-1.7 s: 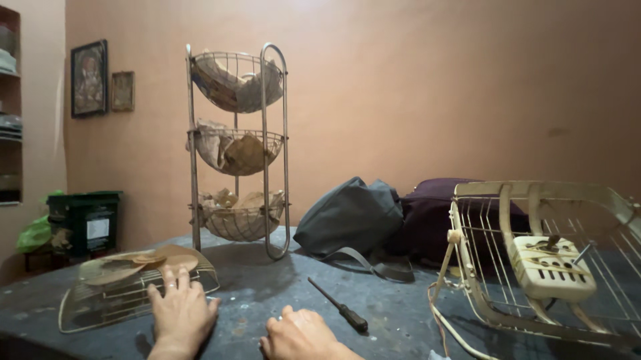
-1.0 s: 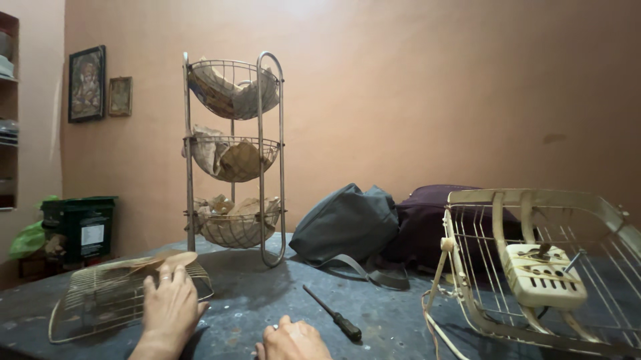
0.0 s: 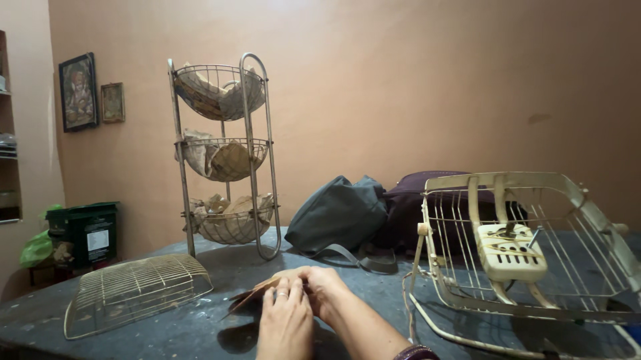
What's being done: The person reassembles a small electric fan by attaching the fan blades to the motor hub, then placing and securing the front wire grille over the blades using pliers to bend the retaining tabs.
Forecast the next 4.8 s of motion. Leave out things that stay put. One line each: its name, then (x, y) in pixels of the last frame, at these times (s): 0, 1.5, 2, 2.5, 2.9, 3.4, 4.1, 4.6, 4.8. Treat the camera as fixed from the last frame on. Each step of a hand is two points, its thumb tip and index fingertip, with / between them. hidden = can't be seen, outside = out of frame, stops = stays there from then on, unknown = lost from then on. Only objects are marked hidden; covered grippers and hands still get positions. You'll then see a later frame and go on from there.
tan four-blade fan propeller: (262, 291) outside outside outside outside outside outside outside outside
left hand: (306, 312)/(300, 284) outside outside outside outside outside outside outside outside
right hand: (297, 270)/(286, 273) outside outside outside outside outside outside outside outside

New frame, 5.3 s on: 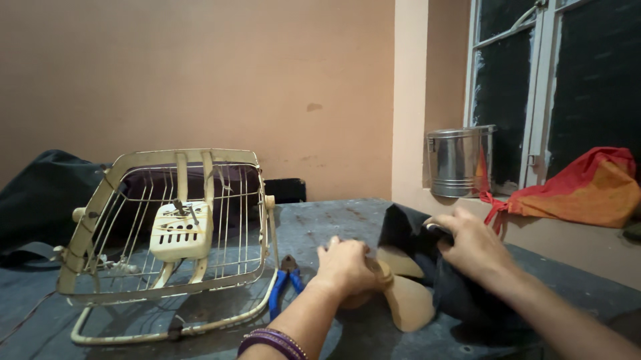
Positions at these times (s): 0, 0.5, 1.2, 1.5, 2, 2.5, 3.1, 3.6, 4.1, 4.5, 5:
tan four-blade fan propeller: (384, 275) (376, 258) (369, 246) (369, 233) (356, 235) (359, 245) (376, 250) (393, 277) (386, 253) (359, 239) (321, 199)
black cloth: (456, 275) (469, 277) (489, 273) (489, 273) (489, 273) (492, 270) (465, 257) (441, 257) (455, 258) (451, 263) (429, 250)
left hand: (390, 283)/(366, 256) (377, 266)/(354, 233) (355, 247)/(365, 228) (348, 227)/(352, 208) (359, 229)/(346, 235) (361, 240)/(337, 250) (378, 246)/(348, 237) (390, 242)/(376, 234) (388, 255)/(367, 244) (353, 236)/(342, 231) (310, 195)/(297, 196)
right hand: (440, 243)/(428, 222) (406, 288)/(402, 263) (422, 238)/(415, 227) (417, 239)/(413, 239) (409, 245)/(400, 251) (449, 280)/(441, 269) (422, 237)/(420, 226) (398, 230)/(393, 213) (428, 228)/(414, 210) (415, 262)/(407, 243) (396, 225)/(400, 222)

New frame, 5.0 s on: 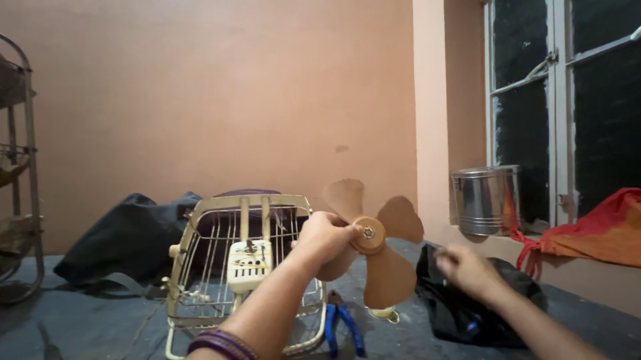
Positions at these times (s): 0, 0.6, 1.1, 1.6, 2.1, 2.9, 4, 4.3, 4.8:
tan four-blade fan propeller: (368, 235) (248, 223) (247, 225) (250, 220) (253, 225) (250, 231) stops
left hand: (359, 231)/(345, 232) (237, 219)/(238, 228) (239, 222)/(237, 232) (240, 219)/(235, 228) (244, 225)/(237, 232) (241, 234)/(236, 242) (247, 234)/(248, 240) (245, 235)/(249, 240) (241, 232)/(246, 238)
right hand: (435, 261)/(437, 258) (292, 203)/(294, 205) (277, 219)/(295, 203) (280, 212)/(293, 193) (283, 216)/(273, 214) (275, 226)/(264, 225) (262, 228)/(257, 224) (262, 227)/(253, 219) (259, 228)/(252, 220)

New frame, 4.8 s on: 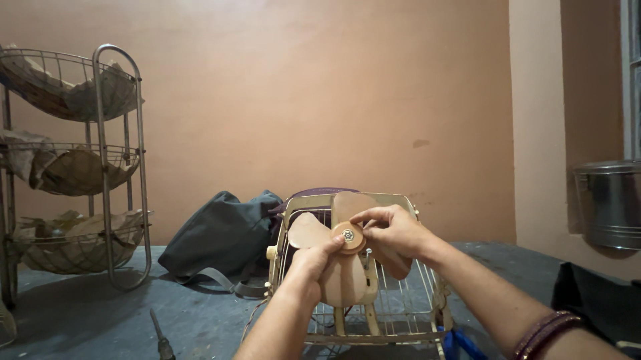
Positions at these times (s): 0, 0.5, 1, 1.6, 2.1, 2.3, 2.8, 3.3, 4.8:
left hand: (343, 236)/(345, 243) (341, 235)/(346, 243) (345, 236)/(341, 243) (344, 235)/(341, 244) (341, 236)/(344, 246) (342, 236)/(344, 245) (344, 236)/(343, 242) (338, 239)/(302, 255) (352, 251)/(338, 225)

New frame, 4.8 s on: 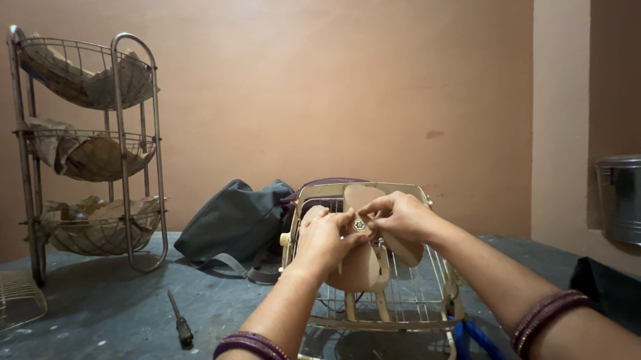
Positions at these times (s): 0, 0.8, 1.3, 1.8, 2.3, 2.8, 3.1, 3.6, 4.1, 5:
left hand: (366, 239)/(352, 213) (365, 236)/(351, 216) (362, 246)/(351, 214) (362, 245)/(351, 215) (367, 251)/(348, 215) (365, 257)/(361, 219) (365, 257)/(361, 219) (356, 253)/(337, 219) (356, 222)/(333, 238) (361, 223)/(357, 236)
right hand: (370, 225)/(363, 213) (370, 224)/(362, 211) (372, 231)/(362, 212) (371, 228)/(358, 213) (374, 232)/(369, 212) (379, 232)/(367, 214) (379, 229)/(368, 215) (365, 224)/(378, 226) (366, 226)/(378, 231) (367, 226)/(374, 231)

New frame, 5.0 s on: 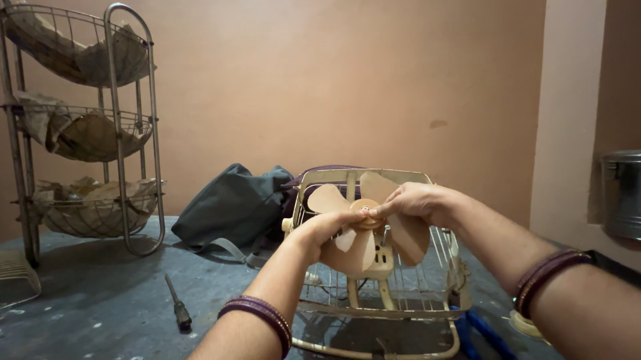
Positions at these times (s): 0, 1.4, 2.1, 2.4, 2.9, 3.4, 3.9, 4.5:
tan four-blade fan propeller: (366, 214) (366, 213) (367, 211) (366, 214) (364, 209) (365, 217) (363, 210) (375, 184)
left hand: (366, 211)/(360, 225) (363, 212)/(363, 224) (364, 211)/(363, 219) (368, 217)/(363, 218) (363, 210)/(358, 212) (366, 217)/(361, 224) (360, 209)/(361, 214) (361, 182)/(367, 184)
right hand: (372, 215)/(378, 220) (370, 214)/(377, 220) (371, 214)/(380, 217) (372, 215)/(377, 217) (371, 210)/(377, 213) (371, 216)/(386, 217) (370, 214)/(380, 212) (378, 184)/(390, 191)

